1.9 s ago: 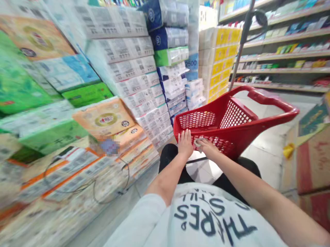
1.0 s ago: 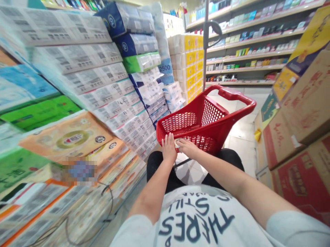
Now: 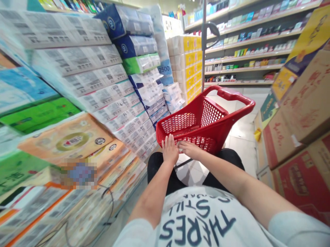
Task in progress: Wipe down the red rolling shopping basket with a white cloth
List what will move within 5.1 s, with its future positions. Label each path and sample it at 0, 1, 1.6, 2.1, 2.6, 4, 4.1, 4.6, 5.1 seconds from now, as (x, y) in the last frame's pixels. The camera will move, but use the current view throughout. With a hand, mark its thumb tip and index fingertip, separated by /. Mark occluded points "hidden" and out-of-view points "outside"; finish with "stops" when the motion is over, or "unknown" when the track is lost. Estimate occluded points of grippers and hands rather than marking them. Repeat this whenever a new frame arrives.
white cloth: (179, 146) (187, 144) (177, 139) (178, 139) (191, 124) (199, 129) (190, 123) (193, 127) (192, 124)
left hand: (175, 146)/(172, 135) (175, 146)/(172, 135) (176, 144)/(171, 135) (174, 144)/(171, 135) (172, 140)/(169, 133) (201, 130)/(198, 120) (201, 129)/(198, 119) (193, 129)/(190, 120) (194, 130)/(195, 122)
right hand: (181, 151)/(178, 151) (188, 149)/(187, 150) (181, 146)/(179, 145) (180, 145)/(177, 144) (195, 128)/(191, 125) (203, 126)/(204, 117) (202, 126)/(204, 117) (200, 129)/(201, 120) (200, 129)/(201, 120)

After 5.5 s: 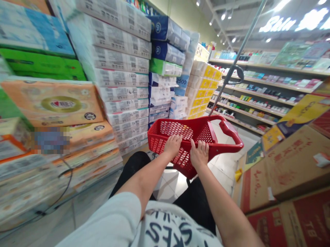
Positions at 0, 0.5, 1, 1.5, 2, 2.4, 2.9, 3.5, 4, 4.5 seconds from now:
left hand: (182, 143)/(184, 137) (179, 143)/(183, 139) (177, 143)/(181, 140) (172, 142)/(176, 140) (170, 140)/(173, 139) (166, 138)/(168, 138) (180, 143)/(183, 140) (179, 141)/(180, 140) (190, 145)/(191, 142) (187, 147)/(190, 142)
right hand: (192, 148)/(192, 139) (189, 149)/(190, 139) (186, 149)/(187, 140) (186, 150)/(184, 140) (185, 150)/(184, 141) (185, 150)/(181, 140) (193, 149)/(192, 140) (199, 149)/(197, 140) (197, 149)/(196, 141) (195, 150)/(195, 141)

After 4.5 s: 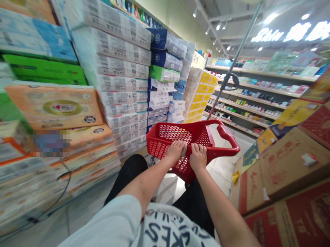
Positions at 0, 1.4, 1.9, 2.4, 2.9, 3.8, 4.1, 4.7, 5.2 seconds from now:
white cloth: (184, 150) hidden hidden (166, 140) (160, 139) (173, 141) (184, 143) (181, 138) (183, 143)
left hand: (185, 149)/(187, 144) (175, 149)/(171, 140) (172, 147)/(167, 139) (175, 148)/(171, 140) (173, 145)/(169, 139) (185, 148)/(182, 141) (194, 155)/(192, 144) (192, 151)/(191, 141) (183, 154)/(187, 152)
right hand: (193, 152)/(192, 144) (186, 153)/(185, 144) (182, 152)/(182, 144) (181, 154)/(180, 143) (192, 152)/(191, 142) (209, 151)/(209, 145) (206, 153)/(207, 147) (209, 148)/(210, 144) (207, 149)/(208, 145)

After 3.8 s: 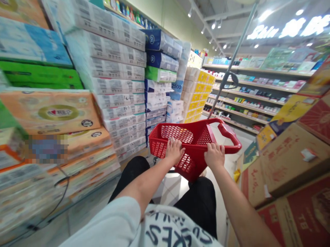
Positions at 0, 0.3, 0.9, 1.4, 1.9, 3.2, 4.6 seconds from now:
white cloth: (172, 141) (182, 143) (180, 138) (181, 144) (187, 155) (186, 150) (187, 151)
left hand: (184, 149)/(181, 141) (193, 155)/(191, 144) (191, 151)/(190, 141) (182, 154)/(186, 152) (187, 161)/(190, 158) (186, 159)/(190, 155) (187, 158)/(191, 155)
right hand: (208, 151)/(208, 144) (205, 153)/(206, 147) (208, 148)/(209, 143) (205, 148)/(207, 144) (202, 151)/(204, 143) (195, 155)/(196, 144) (198, 155)/(196, 146)

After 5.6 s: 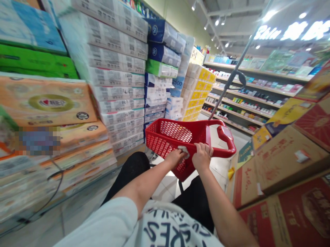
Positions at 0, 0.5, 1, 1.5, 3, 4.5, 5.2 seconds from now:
white cloth: (184, 151) (183, 152) (184, 153) (176, 153) (172, 166) (172, 160) (168, 158)
left hand: (183, 158)/(186, 154) (181, 159)/(185, 153) (181, 157)/(183, 154) (173, 159)/(177, 155) (174, 160)/(178, 159) (167, 151)/(171, 143) (164, 151)/(172, 145)
right hand: (197, 152)/(195, 145) (198, 153)/(195, 145) (197, 153)/(195, 145) (197, 154)/(195, 145) (177, 161)/(175, 153) (171, 163)/(168, 162) (169, 161)/(167, 162)

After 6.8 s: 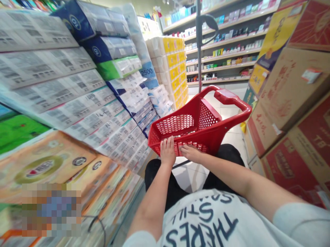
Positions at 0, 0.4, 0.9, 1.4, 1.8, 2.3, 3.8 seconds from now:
white cloth: (181, 148) (186, 147) (193, 157) (191, 155) (188, 152) (184, 149) (191, 148)
right hand: (184, 155)/(183, 155) (187, 153)/(185, 153) (192, 157)/(191, 158) (192, 155)/(189, 154) unknown

